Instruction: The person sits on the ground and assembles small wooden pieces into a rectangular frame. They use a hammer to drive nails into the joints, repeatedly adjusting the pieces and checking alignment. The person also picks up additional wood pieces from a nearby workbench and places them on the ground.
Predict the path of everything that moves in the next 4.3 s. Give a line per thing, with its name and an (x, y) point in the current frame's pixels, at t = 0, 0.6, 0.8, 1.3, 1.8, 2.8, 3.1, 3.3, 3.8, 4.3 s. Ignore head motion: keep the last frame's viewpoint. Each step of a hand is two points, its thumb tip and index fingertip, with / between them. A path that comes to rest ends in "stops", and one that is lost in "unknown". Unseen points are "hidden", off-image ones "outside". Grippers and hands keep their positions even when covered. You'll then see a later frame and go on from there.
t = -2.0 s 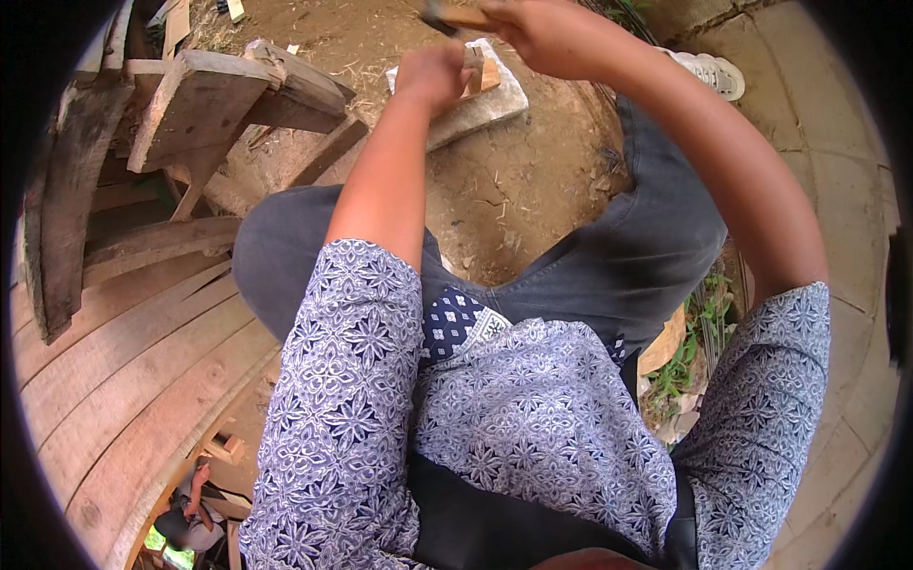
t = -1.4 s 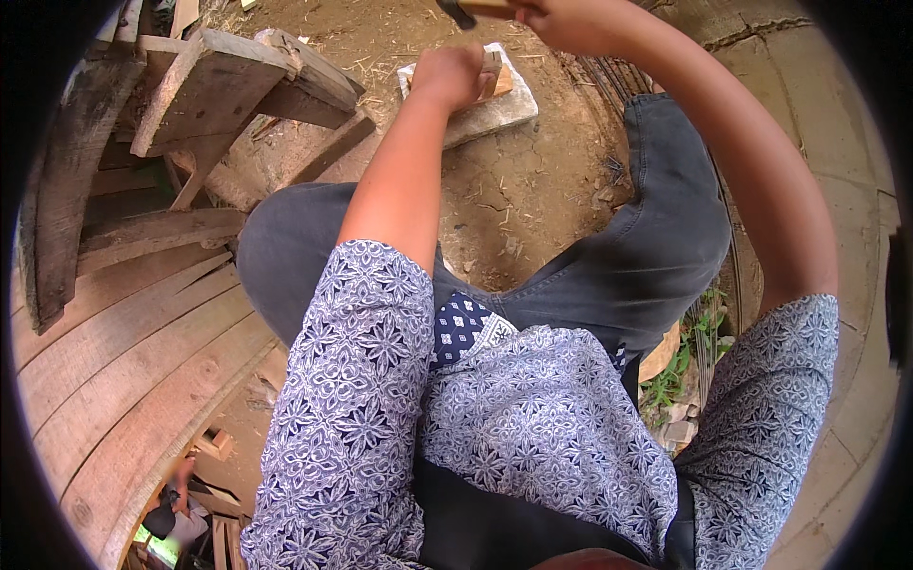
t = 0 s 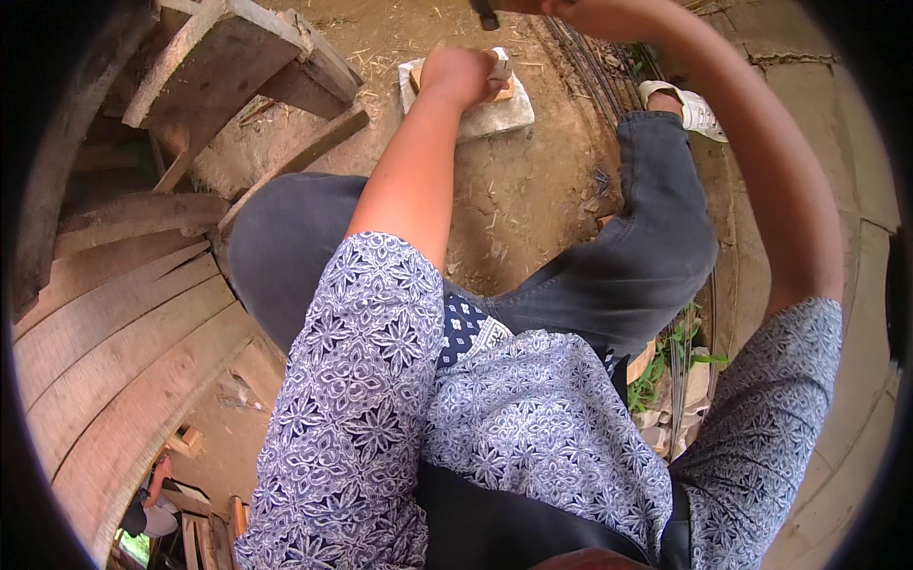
claw hammer with wooden handle: (521, 6) (542, 31) (520, 8) (545, 58) (605, 63) (566, 30) (557, 27) (558, 26) (561, 65) (571, 57)
left hand: (503, 86)/(486, 72) (508, 91)/(492, 77) (509, 89)/(493, 75) (507, 84)/(487, 69) (502, 83)/(486, 64) (496, 79)/(487, 67) (499, 80)/(489, 66) (503, 80)/(489, 67) (499, 82)/(493, 69) (491, 71)/(483, 43)
right hand: (561, 18)/(555, 19) (567, 32)/(555, 33) (556, 20)/(544, 12) (557, 85)/(554, 48) (583, 74)/(590, 33) (572, 53)/(568, 17) (566, 54)/(559, 18) (583, 57)/(574, 19) (577, 80)/(568, 44) (571, 85)/(580, 47)

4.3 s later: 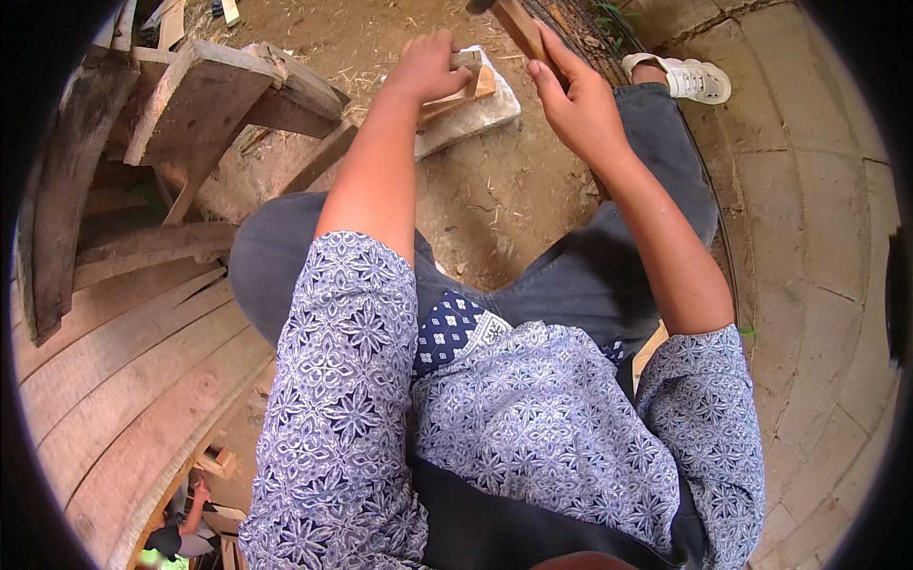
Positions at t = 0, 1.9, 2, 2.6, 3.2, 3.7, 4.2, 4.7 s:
claw hammer with wooden handle: (528, 38) (546, 14) (582, 1) (528, 66) (546, 48) (601, 86) (627, 85) (608, 95)
small rectangular wooden frame: (459, 80) (454, 83) (444, 85) (460, 84) (449, 85) (473, 56) (519, 62) (511, 87)
left hand: (465, 70)/(452, 43) (458, 71)/(454, 53) (452, 73)/(449, 55) (463, 74)/(458, 56) (455, 74)/(451, 53) (431, 34)/(452, 8) (467, 26)/outside (492, 11)/(475, 27)
right hand: (534, 66)/(536, 27) (561, 45)/(558, 27) (563, 31)/(559, 10) (541, 73)/(537, 41) (533, 78)/(537, 41) (583, 68)/(596, 48) (630, 68)/(620, 47) (611, 62)/(593, 56)

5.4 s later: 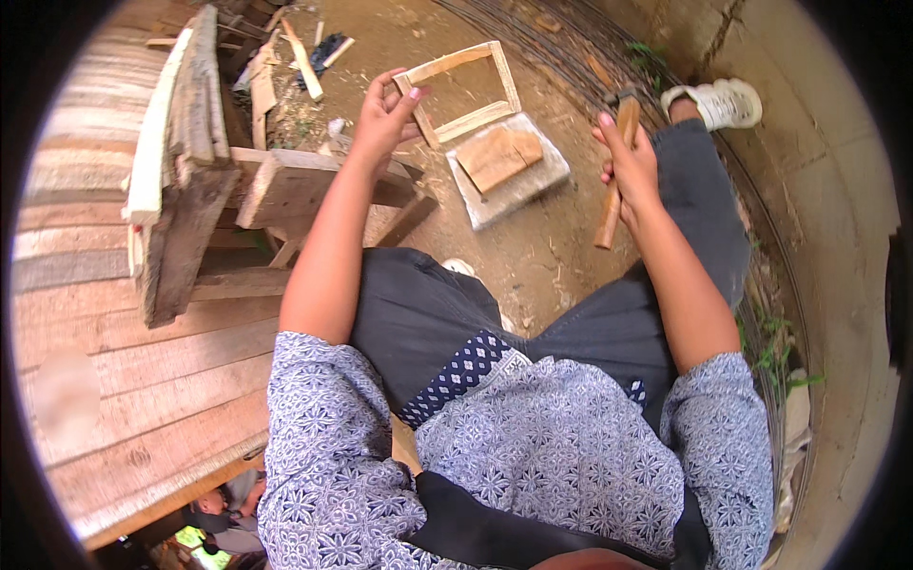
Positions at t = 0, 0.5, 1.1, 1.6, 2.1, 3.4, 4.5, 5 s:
claw hammer with wooden handle: (622, 154) (612, 169) (593, 176) (594, 178) (586, 182) (592, 181) (638, 169) (641, 175)
small rectangular wooden frame: (458, 94) (190, 10) (108, 118) (150, 112) stops
bunch of short wood pieces: hidden (133, 243) (133, 243) (133, 243) (137, 243) (131, 249) (499, 114) (496, 155)
left hand: (419, 90)/(408, 76) (118, 99)/(134, 81) (115, 121)/(90, 131) (117, 170)/(114, 177) (145, 209)/(143, 225) (135, 213)/(138, 234) (509, 134)/(488, 111) (505, 169)/(477, 133)
right hand: (601, 117)/(609, 122) (597, 126)/(600, 128) (571, 141)/(582, 138) (570, 144)/(578, 145) (562, 146)/(571, 148) (572, 134)/(573, 139) (650, 114)/(638, 120) (647, 120)/(635, 125)

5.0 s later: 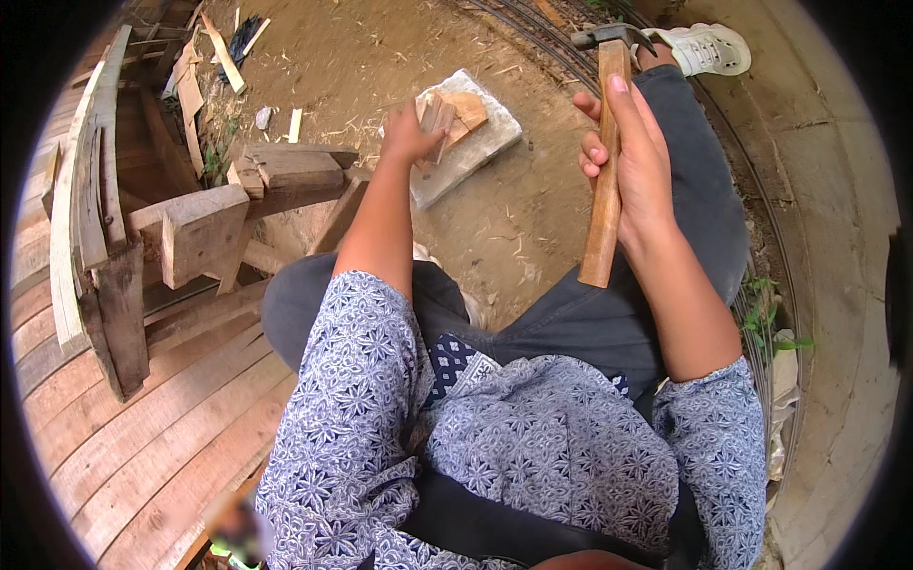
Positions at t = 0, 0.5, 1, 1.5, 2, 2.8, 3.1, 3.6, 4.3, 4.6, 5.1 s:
claw hammer with wooden handle: (609, 148) (597, 152) (586, 143) (568, 162) (564, 146) (557, 152) stops
longer narrow wooden strip: hidden hidden hidden hidden (64, 238) (66, 269) (66, 270) (66, 266) (74, 272) (66, 311) hidden
left hand: (446, 133)/(410, 98) (447, 133)/(399, 108) (423, 23)/(404, 12) unknown
right hand: (615, 78)/(597, 82) (604, 84)/(589, 86) (587, 75)/(578, 79) (570, 85)/(560, 89) (560, 86)/(561, 95) (546, 95)/(551, 104) (543, 95)/(547, 108) (543, 94)/(547, 110) (542, 95)/(544, 106) (542, 94)/(543, 107) (541, 87)/(542, 87)

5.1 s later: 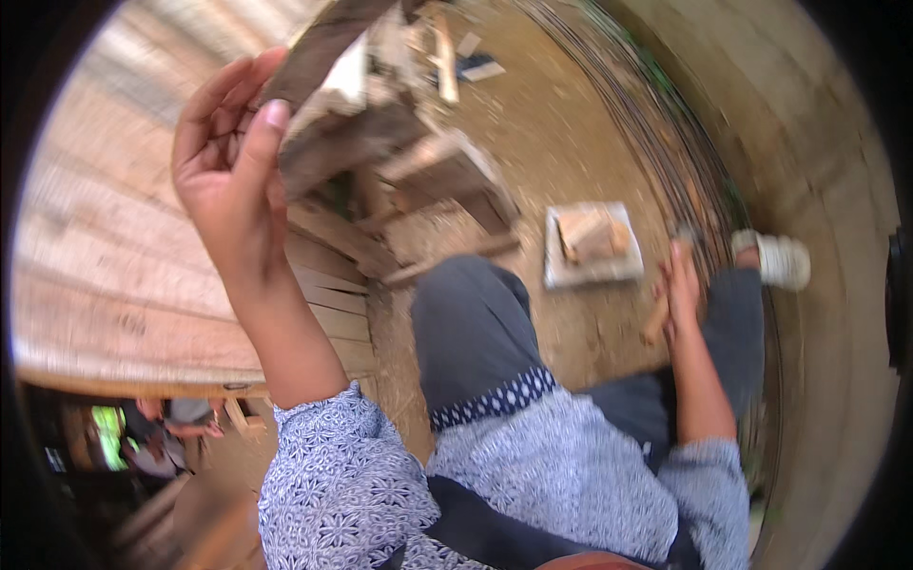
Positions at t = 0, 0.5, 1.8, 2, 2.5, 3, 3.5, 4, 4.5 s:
claw hammer with wooden handle: (669, 288) (697, 276) (638, 281) stops
bunch of short wood pieces: (588, 235) (588, 235) (588, 235) (579, 237) (580, 228) (607, 232) (649, 262) (662, 300) (662, 300)
longer narrow wooden strip: (317, 54) (661, 232) (555, 216) (555, 219) (554, 212) (555, 212) (582, 211) (560, 205) (559, 208)
left hand: (286, 106)/(258, 62) (642, 206)/(656, 190) (559, 231)/(547, 220) (557, 226)/(547, 220) (543, 203)/(546, 203) (550, 197)/(554, 202) (587, 210)/(578, 200) (560, 190)/(547, 190) (561, 192)/(547, 192)
right hand: (676, 245)/(670, 247) (678, 249)/(686, 235) (606, 274)/(616, 254) (583, 270)/(585, 246) (579, 263)/(581, 245) (612, 250)/(619, 238) (639, 261)/(654, 255) (594, 250)/(594, 237) (594, 239)/(593, 236)

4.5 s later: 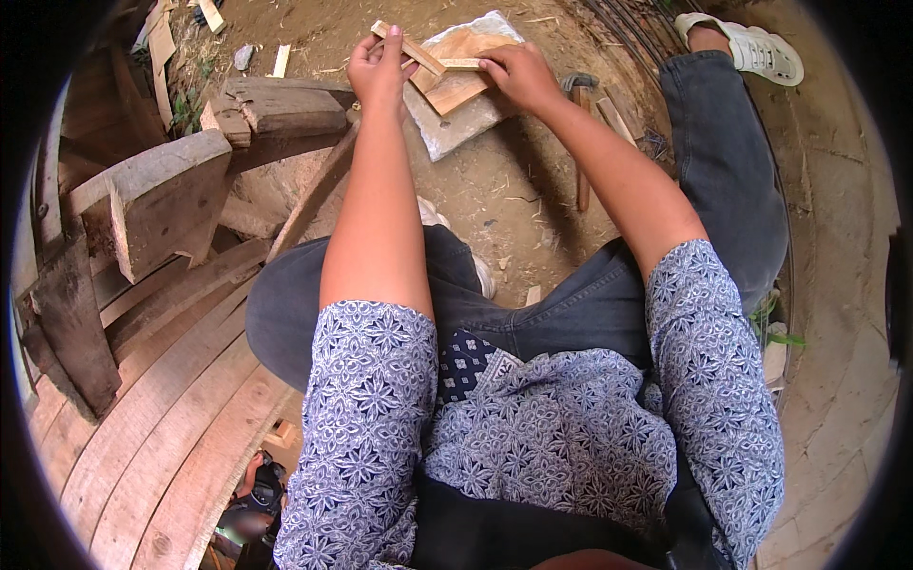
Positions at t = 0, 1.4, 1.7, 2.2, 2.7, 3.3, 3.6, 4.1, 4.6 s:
longer narrow wooden strip: (409, 48) (425, 58) (423, 56) (431, 56) (431, 65) (453, 77) (454, 79) (459, 58) (462, 51)
short pale wooden strip: (464, 66) (469, 79) (467, 76) (469, 72) (477, 57) (487, 71) (485, 81) (487, 58) (492, 37)
left hand: (400, 30)/(383, 37) (424, 40)/(396, 45) (429, 43)/(406, 40) (437, 53)/(424, 36) (417, 52)/(406, 46) (440, 80)/(437, 69) (442, 77)/(441, 69) (463, 71)/(454, 53) (470, 63)/(455, 42)
right hand: (482, 63)/(480, 58) (481, 74)/(474, 64) (482, 72)/(476, 59) (486, 74)/(477, 58) (489, 63)/(491, 53) (487, 79)/(498, 71) (479, 91)/(490, 78) (488, 73)/(494, 56) (499, 51)/(489, 31)

